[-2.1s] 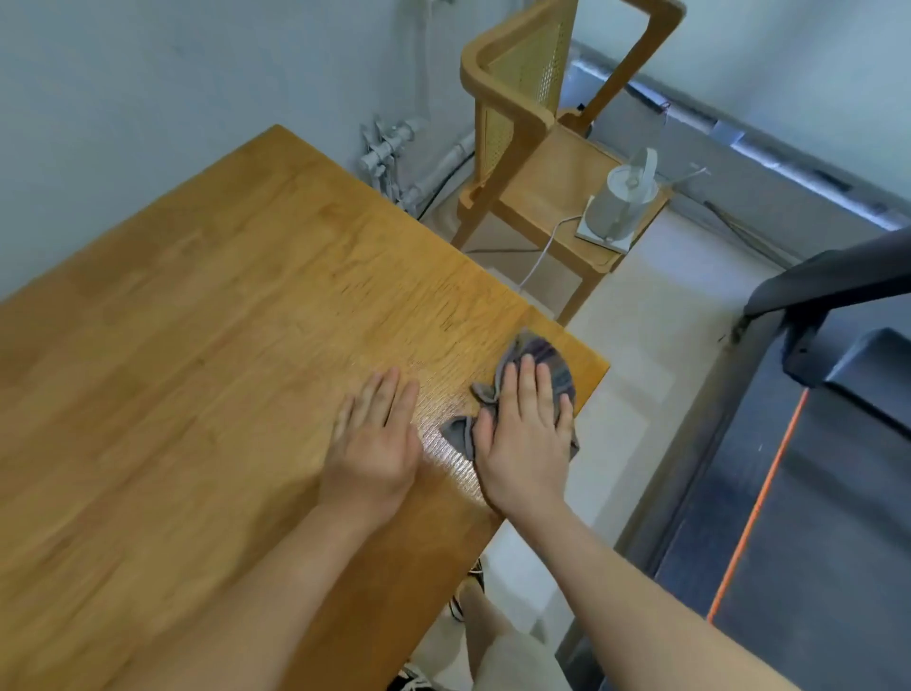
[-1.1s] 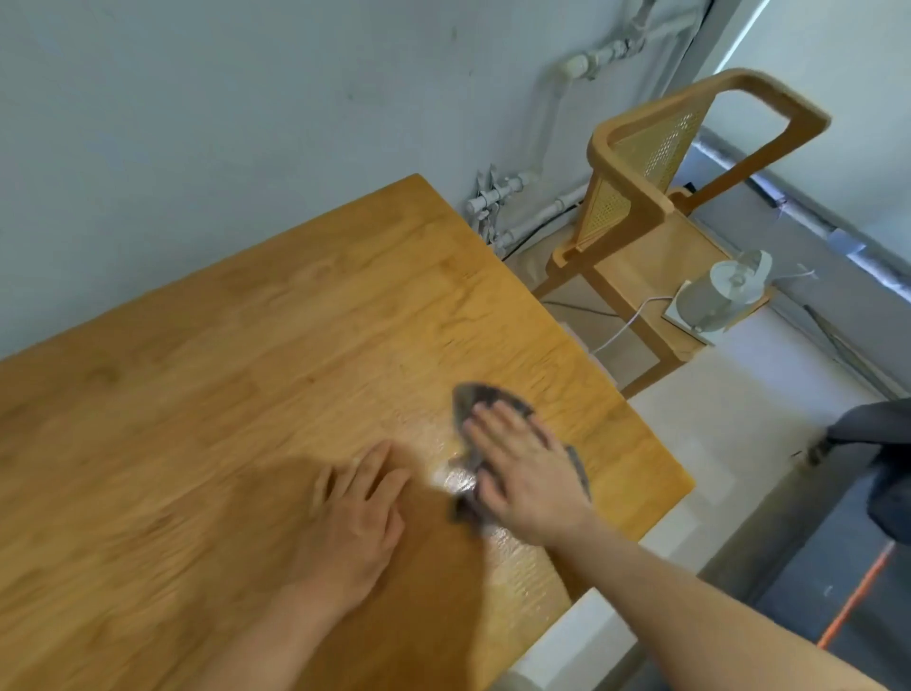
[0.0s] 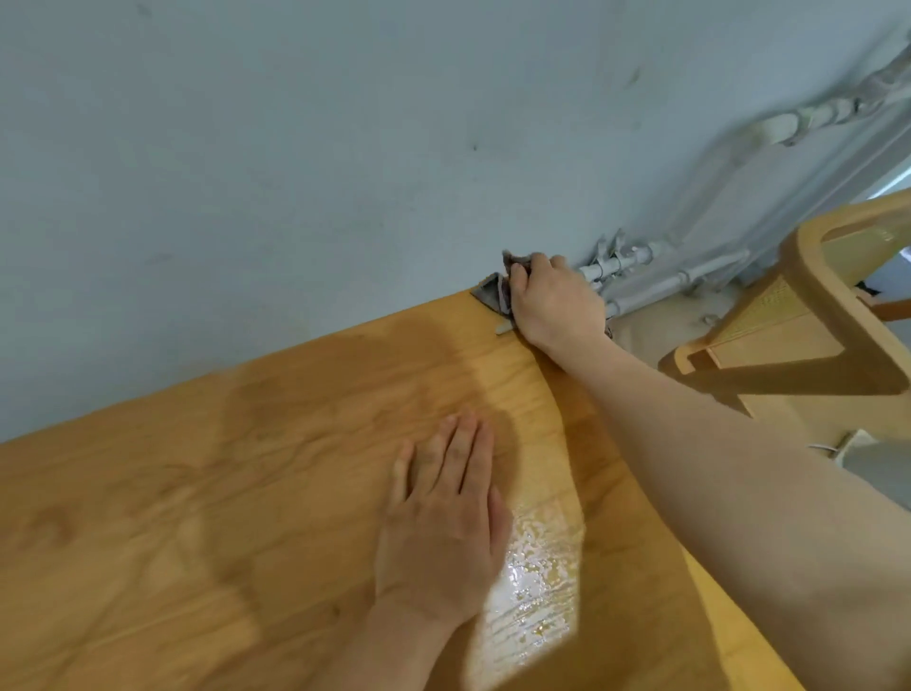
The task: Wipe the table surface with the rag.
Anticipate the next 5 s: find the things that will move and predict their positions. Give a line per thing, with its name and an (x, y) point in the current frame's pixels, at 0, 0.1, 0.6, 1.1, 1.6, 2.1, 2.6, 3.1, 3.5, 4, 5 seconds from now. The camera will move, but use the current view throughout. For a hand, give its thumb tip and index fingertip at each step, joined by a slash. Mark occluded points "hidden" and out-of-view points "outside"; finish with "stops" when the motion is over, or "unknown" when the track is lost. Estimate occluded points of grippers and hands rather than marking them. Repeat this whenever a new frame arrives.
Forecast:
gray striped rag: (515, 289) (490, 287) (420, 320) (170, 413) (260, 370) outside outside outside outside outside outside
left hand: (494, 491)/(479, 433) (496, 490)/(481, 432) (423, 507)/(432, 455) (69, 563)/(87, 503) (62, 560)/(90, 507) outside outside outside outside outside outside
right hand: (518, 261)/(530, 276) (490, 256)/(504, 283) (403, 301)/(435, 315) (138, 384)/(181, 406) (251, 337)/(276, 377) outside outside outside outside outside/(14, 534) outside/(5, 579)

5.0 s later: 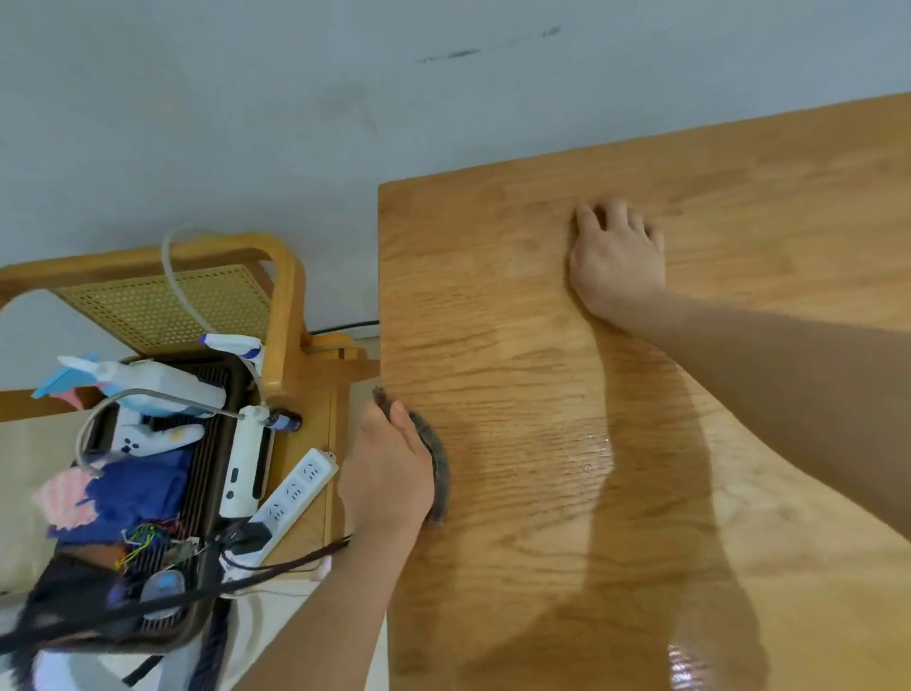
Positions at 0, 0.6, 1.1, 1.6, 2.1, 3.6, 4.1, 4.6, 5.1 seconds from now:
gray striped rag: (424, 453) (420, 466) outside outside outside outside outside outside outside
left hand: (393, 402)/(391, 417) (382, 417)/(382, 425) outside/(405, 684) outside outside (819, 673)/(862, 634) outside outside outside
right hand: (580, 242)/(585, 218) (505, 522)/(520, 459) outside/(506, 639) outside outside outside outside outside outside

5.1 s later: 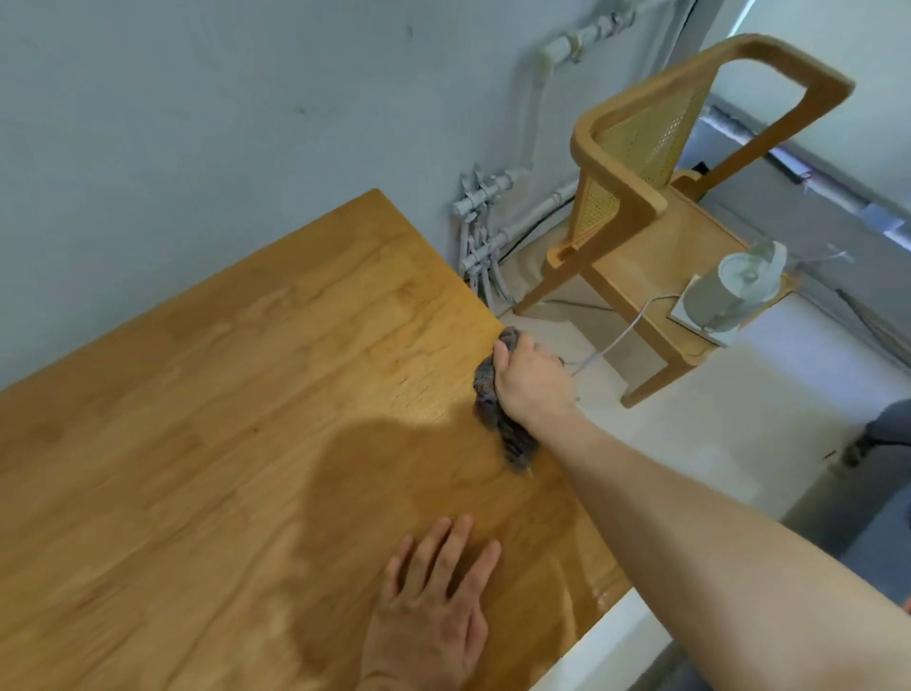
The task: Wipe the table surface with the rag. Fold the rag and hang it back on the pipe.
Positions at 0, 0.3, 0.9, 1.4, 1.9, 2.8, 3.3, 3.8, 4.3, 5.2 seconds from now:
gray striped rag: (501, 402) (499, 408) (556, 485) (446, 378) (464, 413) (468, 443) (474, 450) (498, 496) (483, 481) (466, 454)
left hand: (474, 623)/(490, 558) (483, 614)/(494, 549) (528, 560)/(494, 502) (459, 413)/(435, 392) (435, 539)/(427, 478) (345, 429)/(366, 425) (411, 570)/(424, 551) (409, 558)/(398, 536) (377, 508)/(364, 493) (389, 492)/(378, 486)
right hand: (500, 340)/(519, 346) (471, 390)/(475, 355) (517, 485)/(500, 451) (461, 298)/(444, 326) (521, 413)/(522, 385) (543, 358)/(551, 347) (606, 442)/(603, 452) (580, 414)/(574, 427) (527, 372)/(513, 370) (520, 361)/(514, 359)

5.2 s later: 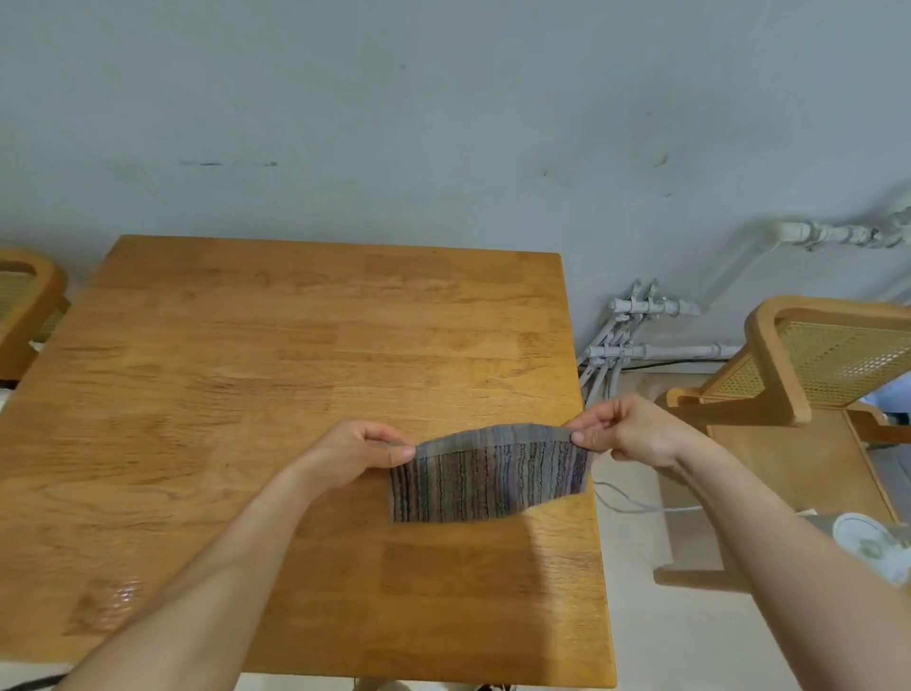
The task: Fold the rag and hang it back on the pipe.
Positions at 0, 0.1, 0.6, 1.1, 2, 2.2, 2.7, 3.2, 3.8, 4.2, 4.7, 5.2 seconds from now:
gray striped rag: (488, 474) (493, 435) (524, 420) (590, 454) (706, 383) (698, 360) (779, 448) (690, 446) (826, 456) outside outside outside
left hand: (423, 455)/(417, 449) (415, 434)/(404, 429) (450, 368)/(441, 366) (587, 396)/(597, 379) (644, 374)/(629, 380) (686, 324)/(675, 330) (849, 290)/(798, 313) (721, 320)/(706, 359) (717, 385)/(726, 332) outside outside (860, 195)/(894, 185)
right hand: (574, 442)/(570, 437) (586, 429)/(585, 426) (627, 398)/(628, 405) (601, 405)/(606, 380) (761, 276)/(768, 248) (802, 282)/(791, 249) (784, 272)/(776, 220) (739, 393)/(671, 370) (812, 392)/(853, 344) outside outside outside

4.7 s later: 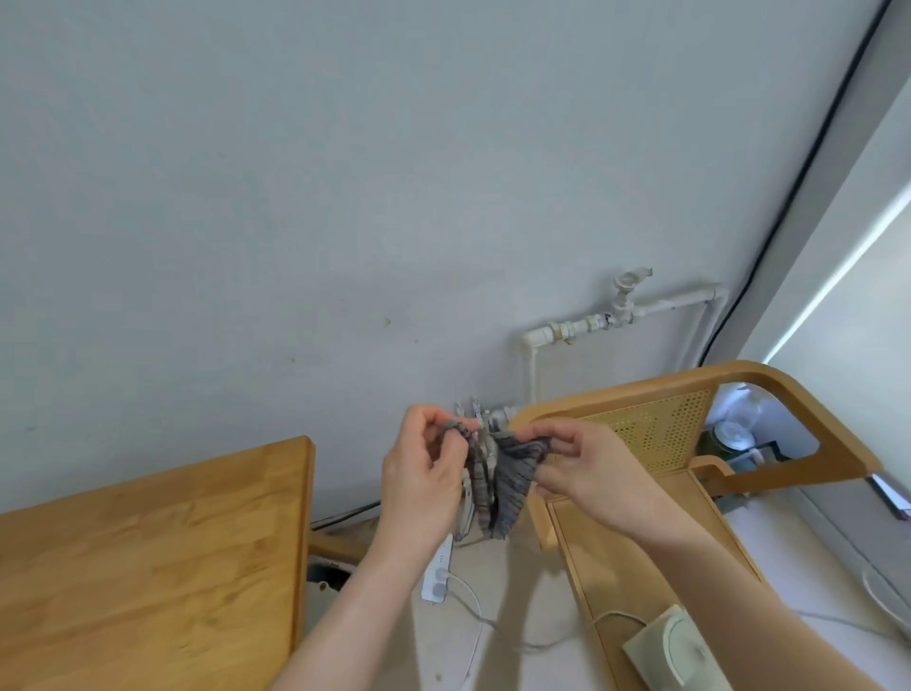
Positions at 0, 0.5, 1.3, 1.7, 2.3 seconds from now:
gray striped rag: (498, 473) (532, 358) (548, 336) (551, 332) (551, 325)
left hand: (452, 431)/(460, 425) (449, 352)/(457, 344) (510, 333)/(514, 325) (520, 339)/(522, 333) (537, 327)/(534, 324)
right hand: (534, 474)/(514, 445) (583, 329)/(591, 344) (588, 309)/(577, 312) (591, 310)/(590, 314) (566, 322)/(571, 328)

